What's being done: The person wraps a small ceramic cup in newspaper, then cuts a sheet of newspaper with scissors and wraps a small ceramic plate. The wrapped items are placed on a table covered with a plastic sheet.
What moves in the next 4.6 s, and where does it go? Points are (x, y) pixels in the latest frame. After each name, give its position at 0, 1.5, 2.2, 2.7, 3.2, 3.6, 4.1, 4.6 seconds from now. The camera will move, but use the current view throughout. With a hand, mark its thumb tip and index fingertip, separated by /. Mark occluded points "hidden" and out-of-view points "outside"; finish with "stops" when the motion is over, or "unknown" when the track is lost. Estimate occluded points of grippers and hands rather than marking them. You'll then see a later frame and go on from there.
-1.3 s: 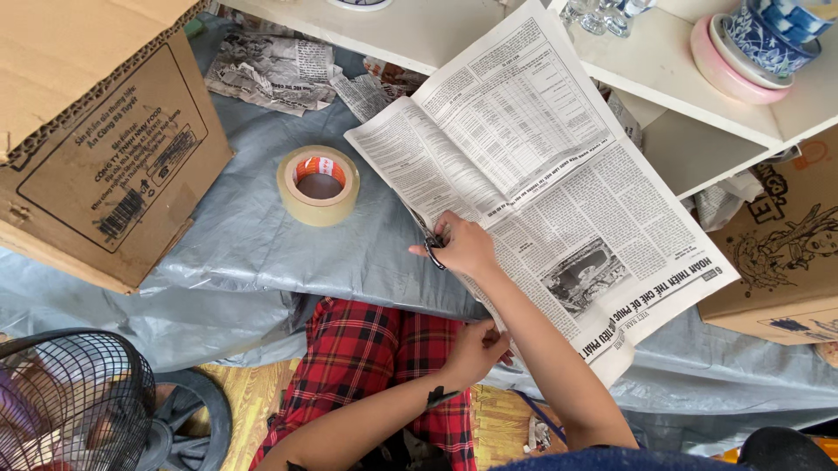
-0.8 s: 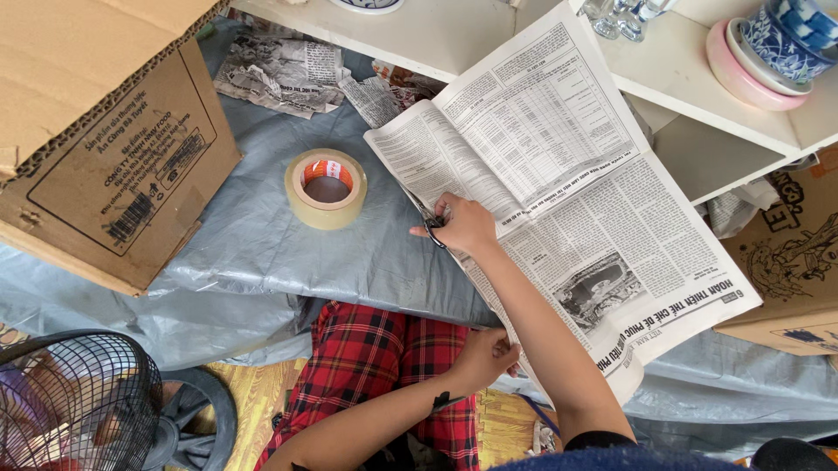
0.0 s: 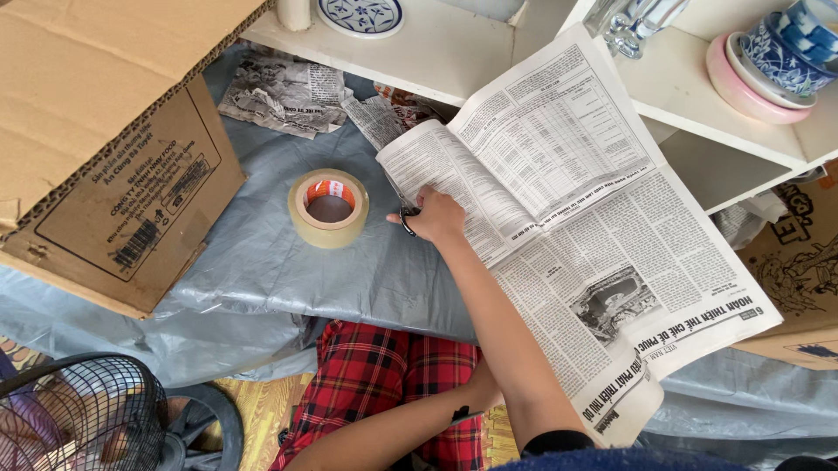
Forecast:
black-handled scissors: (405, 213) (414, 202) (496, 271) (559, 312) (558, 317) (614, 338) (605, 345) (554, 297)
newspaper sheet with long bold headline: (576, 229) (581, 222) (569, 226) (486, 181) (444, 220) (387, 204) (300, 140) (308, 150)
newspaper sheet with photos: hidden hidden hidden (670, 285) (645, 256) (590, 262) (530, 264) (536, 246)
left hand: (524, 367)/(525, 361) (411, 184)/(411, 181) (414, 207)/(420, 181) (330, 172)/(326, 159) (397, 261)/(408, 244) (336, 196)/(346, 189) (282, 88)/(266, 71) (296, 162)/(283, 136)
right hand: (387, 223)/(423, 207) (406, 211)/(422, 197) (478, 287)/(493, 270) (538, 308)/(552, 293) (544, 318)/(559, 301) (597, 338)/(615, 332) (597, 352)/(616, 341) (556, 317)/(558, 298)

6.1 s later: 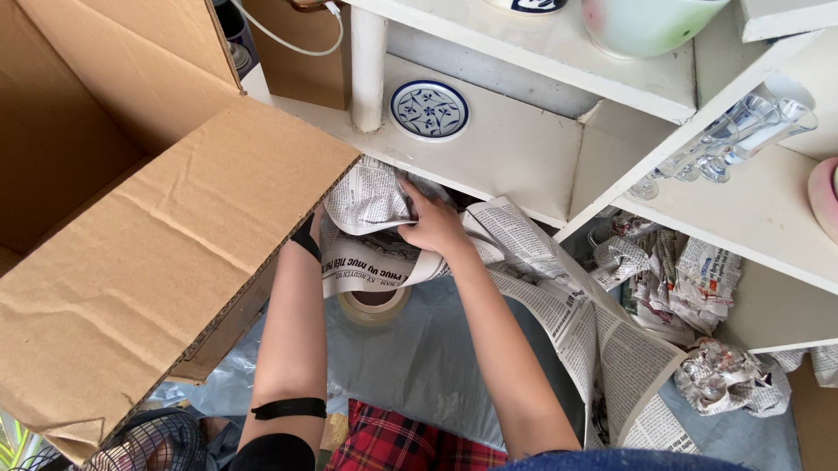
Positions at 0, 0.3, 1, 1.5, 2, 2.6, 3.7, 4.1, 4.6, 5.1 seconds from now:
black-handled scissors: hidden hidden hidden hidden hidden hidden hidden (569, 439) (591, 421) outside
newspaper sheet with long bold headline: (373, 229) (373, 230) (373, 235) (378, 231) (391, 227) (376, 218) stops
newspaper sheet with photos: (576, 327) (576, 327) (576, 327) (576, 327) (576, 327) (576, 327) (630, 357) (577, 341) (602, 340) (599, 371)
left hand: (322, 159)/(307, 159) (323, 161)/(307, 159) (328, 166)/(314, 160) (350, 170)/(343, 163) (386, 182)/(375, 160) (389, 189)/(351, 162) (534, 393)/(522, 353) (498, 359)/(499, 355) (503, 377)/(501, 369) (516, 430)/(513, 426)
right hand: (403, 231)/(401, 176) (400, 231)/(398, 187) (382, 240)/(379, 213) (403, 218)/(394, 200) (418, 189)/(414, 164) (426, 238)/(426, 210) (579, 447)/(599, 451) (621, 421)/(632, 430) (578, 444)/(601, 417) outside

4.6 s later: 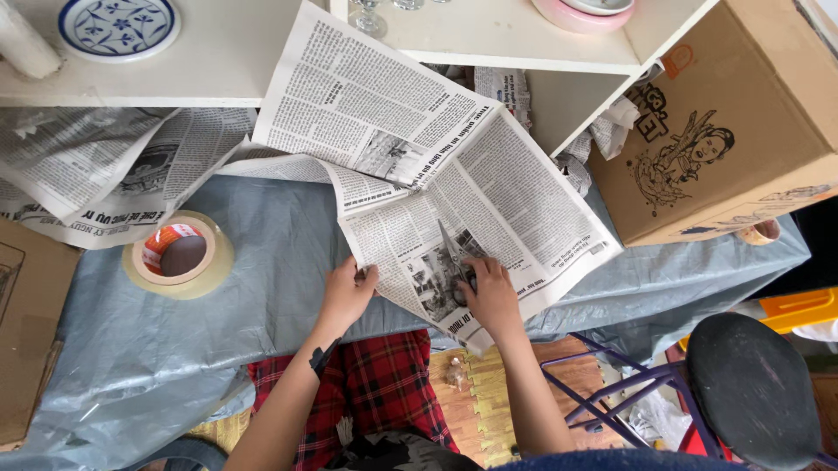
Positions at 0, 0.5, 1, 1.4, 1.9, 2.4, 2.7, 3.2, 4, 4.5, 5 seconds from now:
black-handled scissors: (457, 264) (582, 295) (609, 316) (646, 310) (616, 260) (450, 215) (492, 220) (571, 334) (438, 335) (454, 326) (415, 314)
newspaper sheet with photos: (426, 190) (432, 216) (446, 210) (467, 201) (443, 207) (366, 215) (375, 225) (425, 263) (427, 213) (387, 240) (372, 244)
left hand: (376, 267)/(374, 262) (404, 304)/(405, 303) (426, 307)/(424, 310) (420, 287)/(443, 230) (404, 305)/(384, 319) (333, 309)/(326, 318) (310, 290)/(274, 243) (347, 309)/(364, 298) (405, 331)/(370, 290) (373, 301)/(318, 268) (376, 284)/(305, 266)
right hand: (458, 287)/(466, 258) (579, 290)/(585, 287) (591, 319)/(596, 311) (614, 322)/(626, 321) (589, 256)/(608, 249) (445, 235)/(448, 211) (479, 238)/(495, 224) (548, 314)/(565, 326) (421, 321)/(427, 320) (433, 326)/(430, 321) (392, 320)/(395, 316)

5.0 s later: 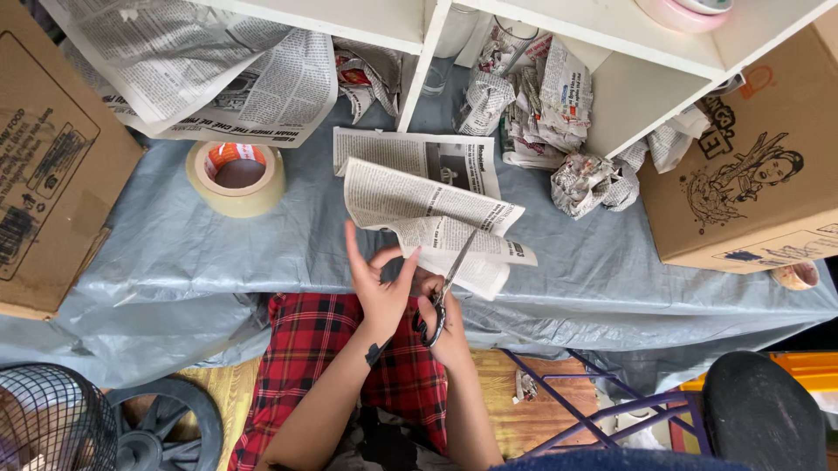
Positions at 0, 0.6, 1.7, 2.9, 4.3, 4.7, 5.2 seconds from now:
black-handled scissors: (444, 294) (468, 351) (455, 347) (458, 366) (484, 344) (475, 351) (466, 351)
newspaper sheet with photos: (426, 209) (435, 214) (459, 212) (475, 230) (375, 225) (367, 210) (371, 208)
left hand: (415, 255)/(350, 223) (432, 267)/(389, 234) (465, 274)/(457, 265) (468, 310)/(463, 311) (407, 254)/(405, 223) (425, 245)/(438, 181) (452, 323)/(467, 289)
right hand: (419, 297)/(422, 294) (453, 397)/(460, 344) (435, 370)/(444, 365) (430, 394)/(462, 366) (512, 341)/(470, 356) (500, 349)/(460, 362) (493, 352)/(450, 363)

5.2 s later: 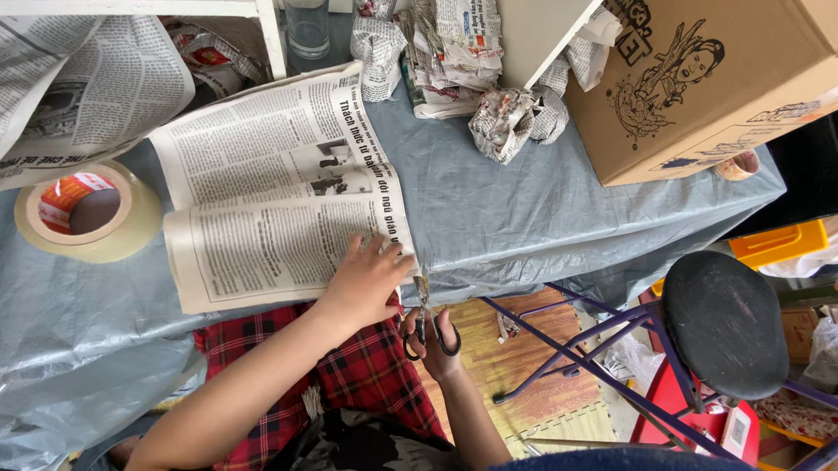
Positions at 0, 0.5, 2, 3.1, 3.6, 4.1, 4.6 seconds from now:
black-handled scissors: (426, 314) (417, 313) (430, 291) (447, 251) (464, 250) (458, 261) (466, 273)
newspaper sheet with photos: (281, 194) (284, 194) (314, 193) (331, 208) (346, 222) (339, 224) (333, 233)
left hand: (401, 292)/(409, 253) (373, 281)/(384, 267) (406, 301)/(406, 297) (410, 326)/(412, 320) (410, 334)/(402, 309) (439, 228)/(432, 201) (423, 234)/(418, 205)
right hand: (451, 309)/(413, 330) (446, 310)/(404, 323) (445, 278)/(407, 292) (463, 237)/(431, 257) (472, 230)/(447, 258) (447, 243)/(435, 251) (458, 253)/(448, 276)

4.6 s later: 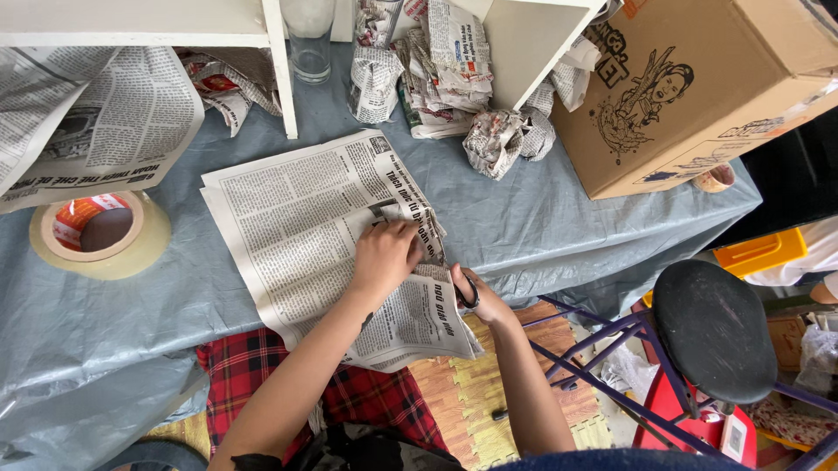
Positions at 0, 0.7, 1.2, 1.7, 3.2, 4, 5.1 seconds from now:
black-handled scissors: (462, 285) (457, 256) (440, 231) (435, 210) (415, 180) (417, 175) (438, 164)
left hand: (421, 248)/(415, 220) (420, 243)/(414, 233) (410, 232)/(405, 230) (409, 231)/(406, 225) (390, 231)/(392, 228) (379, 228)/(383, 218) (360, 226)/(370, 231)
right hand: (454, 266)/(445, 289) (458, 239)/(439, 268) (445, 210)/(433, 246) (436, 183)/(432, 214) (431, 161)/(404, 204) (450, 158)/(422, 205) (452, 138)/(438, 199)

